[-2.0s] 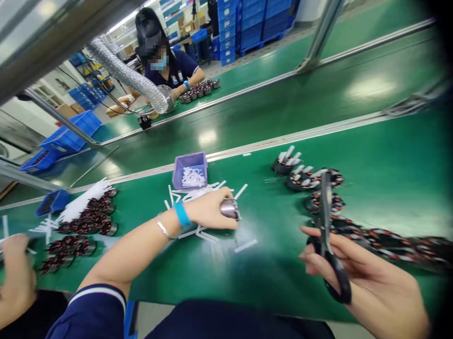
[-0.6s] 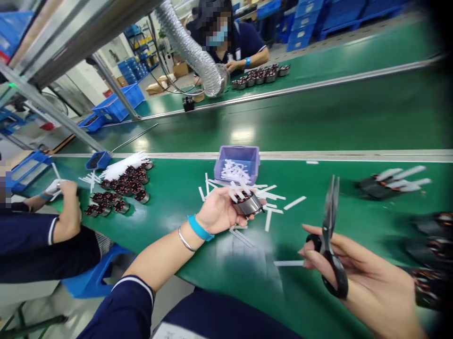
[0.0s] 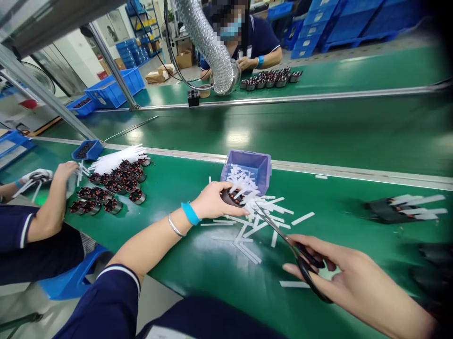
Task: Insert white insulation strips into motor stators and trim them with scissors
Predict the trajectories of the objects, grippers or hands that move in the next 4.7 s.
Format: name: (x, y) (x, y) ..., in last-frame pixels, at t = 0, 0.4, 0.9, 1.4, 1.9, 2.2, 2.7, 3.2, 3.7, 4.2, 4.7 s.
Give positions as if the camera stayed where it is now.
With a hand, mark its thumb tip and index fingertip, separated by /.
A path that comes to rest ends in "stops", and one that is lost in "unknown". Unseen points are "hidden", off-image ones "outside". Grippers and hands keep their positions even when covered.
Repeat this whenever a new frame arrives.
black-handled scissors: (289, 242) (267, 221) (252, 200) (251, 206) (251, 200) (246, 200) (250, 215) (247, 209) (318, 242) outside outside
motor stator with white strips: (232, 197) (238, 185) (236, 169) (234, 169) (230, 170) (229, 170) (225, 169) (230, 173) (254, 193) (398, 281) (398, 281)
motor stator with white strips: (391, 209) (391, 209) (391, 209) (391, 209) (391, 209) (391, 209) (391, 209) (391, 209) (391, 209) (391, 209) (379, 199)
left hand: (253, 217)/(243, 200) (248, 206)/(239, 192) (241, 189)/(232, 177) (232, 179)/(231, 167) (230, 175)/(229, 164) (228, 174)/(229, 162) (239, 186)/(230, 168) (241, 192)/(236, 172) (277, 219)/(269, 192) outside/(436, 231) (444, 203)/(399, 197)
right hand: (283, 260)/(283, 242) (258, 230)/(259, 219) (245, 213)/(246, 209) (239, 212)/(239, 212) (236, 200)/(237, 213) (232, 199)/(232, 211) (237, 220)/(237, 223) (235, 208)/(239, 219) (301, 253)/(290, 236) outside outside

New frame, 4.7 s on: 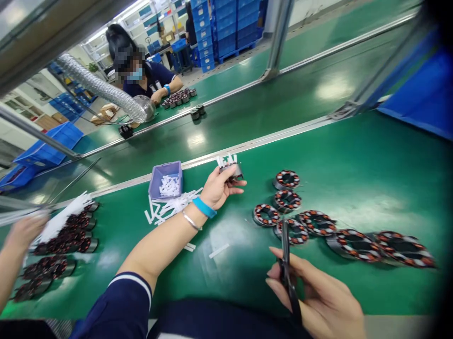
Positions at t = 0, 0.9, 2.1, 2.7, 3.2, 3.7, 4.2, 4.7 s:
black-handled scissors: (287, 266) (146, 244) (170, 223) (163, 214) (159, 210) (166, 216) (161, 211) (165, 214)
motor stator with white strips: (231, 172) (159, 229) (160, 203) (161, 189) (159, 189) (149, 187) (152, 194) (146, 191)
left hand: (240, 165)/(238, 167) (152, 226)/(162, 224) (159, 214)/(158, 204) (152, 193)/(156, 184) (151, 186)/(154, 186) (153, 193)/(149, 185) (155, 202)/(154, 190) (154, 203)/(146, 190)
right hand: (267, 274)/(267, 251) (160, 236)/(151, 227) (166, 234)/(177, 226) (154, 221)/(168, 221) (146, 215)/(161, 219) (153, 222)/(166, 226) (150, 217)/(163, 224) (154, 224)/(169, 225)

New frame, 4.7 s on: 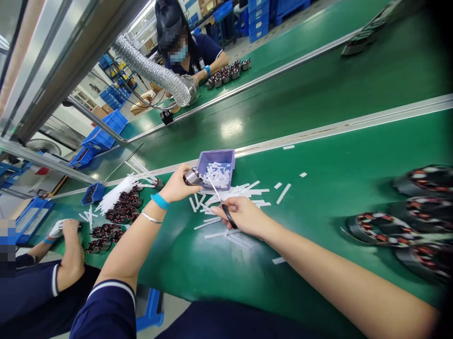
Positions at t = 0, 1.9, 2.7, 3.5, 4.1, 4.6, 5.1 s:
black-handled scissors: (222, 204) (423, 284) (401, 272) stops
motor stator with white strips: (192, 177) (423, 171) hidden hidden hidden hidden hidden
white insulation strip: (279, 261) (297, 261) (270, 267) (270, 267) (253, 258) (247, 241) (241, 227)
white insulation strip: (283, 193) (283, 193) hidden hidden (269, 220) stops
small white strip offcut: (289, 147) (289, 147) (286, 151) (269, 176) hidden hidden hidden
left hand: (202, 190)/(194, 175) (288, 288)/(296, 263) (283, 215)/(289, 212) (248, 193)/(247, 184) (222, 229)/(218, 217) (158, 222)/(148, 214) (170, 242)/(166, 242)
right hand: (207, 213)/(220, 216) (452, 324)/(444, 292) (291, 156)/(285, 151) (269, 180)/(266, 181) (264, 260)/(265, 261) (229, 254)/(229, 247) (276, 261)/(275, 245)

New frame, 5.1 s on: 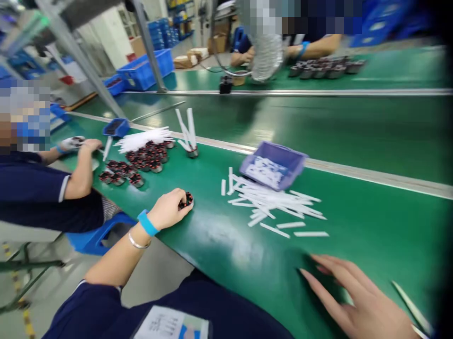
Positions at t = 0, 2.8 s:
left hand: (191, 206)/(186, 204) (341, 290)/(349, 281)

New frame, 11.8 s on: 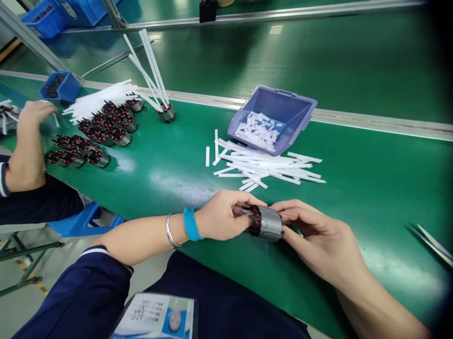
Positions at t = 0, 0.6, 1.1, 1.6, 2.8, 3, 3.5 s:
steel motor stator with wire leads: (266, 223) (274, 228) (246, 176) (259, 214) (263, 233) (270, 239) (261, 214)
white insulation strip: hidden hidden (276, 185) (284, 240) (284, 259) (291, 258) (293, 241)
white insulation strip: hidden hidden hidden (281, 238) (288, 256) (293, 256) (292, 235)
white insulation strip: hidden hidden (256, 204) (294, 227) (288, 229) (287, 229) (287, 222)
left hand: (251, 224)/(271, 212) (256, 223)/(272, 216) (244, 182)/(252, 169) (255, 220)/(273, 203) (253, 234)/(264, 227) (254, 232)/(270, 225) (269, 214)/(266, 203)
right hand: (270, 221)/(273, 225) (275, 224)/(289, 235) (257, 213)/(261, 209) (286, 227)/(292, 230) (275, 227)/(282, 237) (267, 197)/(270, 188) (318, 234)/(319, 233)

